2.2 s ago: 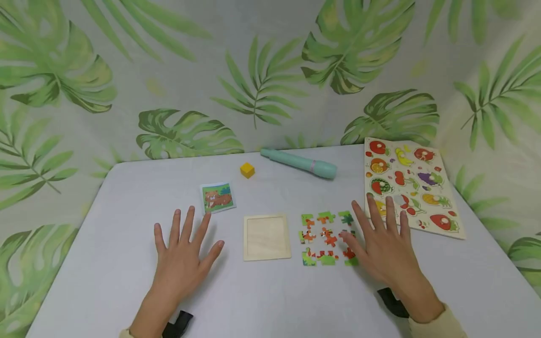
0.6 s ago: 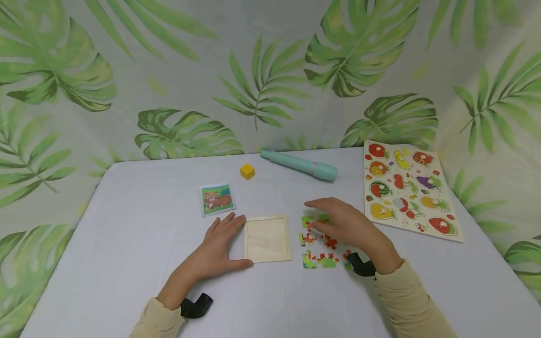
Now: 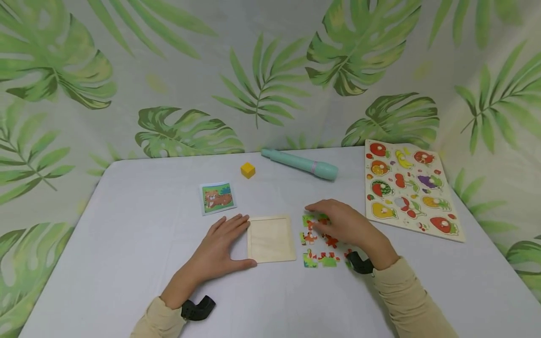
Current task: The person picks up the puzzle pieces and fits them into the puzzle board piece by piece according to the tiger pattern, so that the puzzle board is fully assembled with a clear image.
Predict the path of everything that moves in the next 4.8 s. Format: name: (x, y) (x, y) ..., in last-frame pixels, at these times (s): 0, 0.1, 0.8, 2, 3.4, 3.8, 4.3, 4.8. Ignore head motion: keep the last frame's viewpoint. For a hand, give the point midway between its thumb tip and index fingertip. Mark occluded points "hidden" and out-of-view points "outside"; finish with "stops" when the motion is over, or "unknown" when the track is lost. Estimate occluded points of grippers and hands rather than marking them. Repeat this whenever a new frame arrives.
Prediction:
green and orange corner puzzle piece: (309, 221) (309, 221) (308, 221) (308, 221) (300, 217) (295, 217) (284, 220) (277, 222)
right hand: (313, 217) (313, 218) (312, 219) (313, 222) (304, 218) (299, 216) (287, 219) (280, 221)

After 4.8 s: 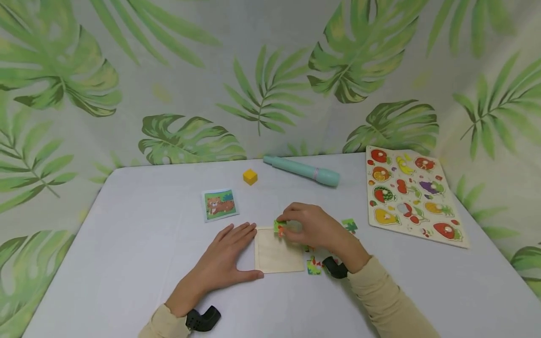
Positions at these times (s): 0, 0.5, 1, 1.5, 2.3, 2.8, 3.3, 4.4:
green and orange corner puzzle piece: (280, 228) (273, 232) (268, 236) stops
right hand: (283, 227) (278, 230) (272, 233) (270, 235) (269, 236) (268, 236) (269, 237) (289, 234)

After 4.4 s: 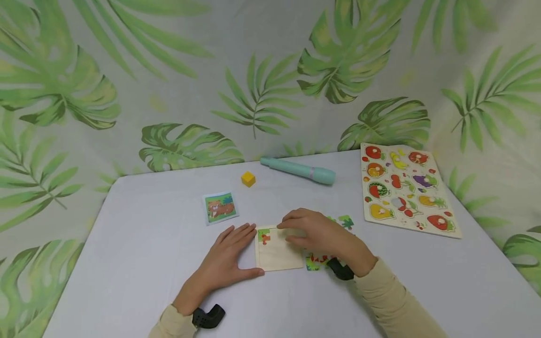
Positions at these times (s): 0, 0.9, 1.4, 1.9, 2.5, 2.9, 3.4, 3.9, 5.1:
green edge puzzle piece with orange tab: (326, 222) (326, 222) (326, 222) (326, 222) (327, 222) (326, 222) (325, 222) (323, 220) (310, 220)
right hand: (287, 233) (307, 221) (319, 217) (326, 218) (329, 220) (329, 222) (328, 222) (329, 220) (314, 221)

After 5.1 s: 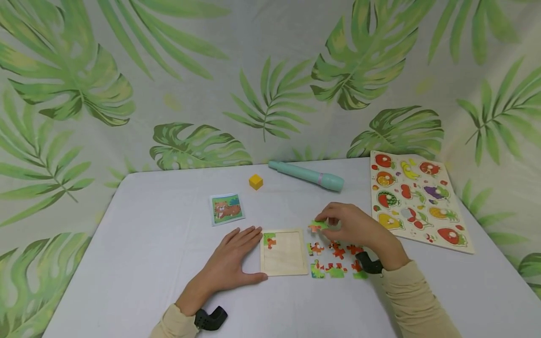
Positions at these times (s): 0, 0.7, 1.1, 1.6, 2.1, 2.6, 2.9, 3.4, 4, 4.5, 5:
green edge puzzle piece with orange tab: (318, 226) (309, 229) (300, 228) (291, 234) (285, 238) stops
right hand: (321, 227) (314, 230) (304, 229) (295, 232) (289, 236) (286, 237) (285, 238) (286, 238) (284, 238) (285, 232) (300, 231)

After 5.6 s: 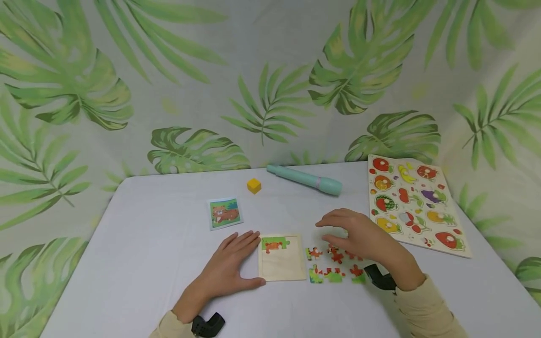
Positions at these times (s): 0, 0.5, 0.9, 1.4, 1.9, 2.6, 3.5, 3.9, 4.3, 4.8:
right hand: (323, 232) (339, 228) (348, 228) (350, 230) (353, 231) (352, 234) (353, 234) (353, 234) (352, 233) (346, 231)

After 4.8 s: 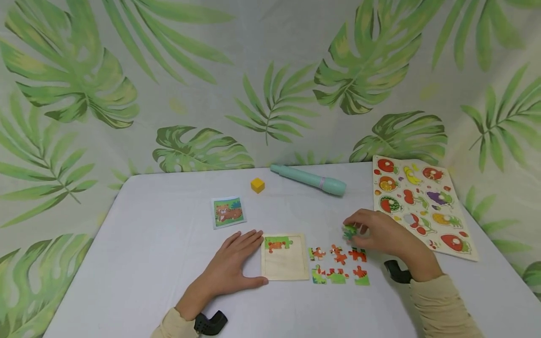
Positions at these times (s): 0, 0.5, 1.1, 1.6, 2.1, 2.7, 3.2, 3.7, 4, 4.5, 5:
green corner puzzle piece with dark foliage: (349, 231) (340, 231) (331, 230) (320, 229) (310, 230) (303, 238) (297, 241) stops
right hand: (350, 232) (341, 233) (333, 231) (322, 229) (312, 230) (305, 237) (300, 241) stops

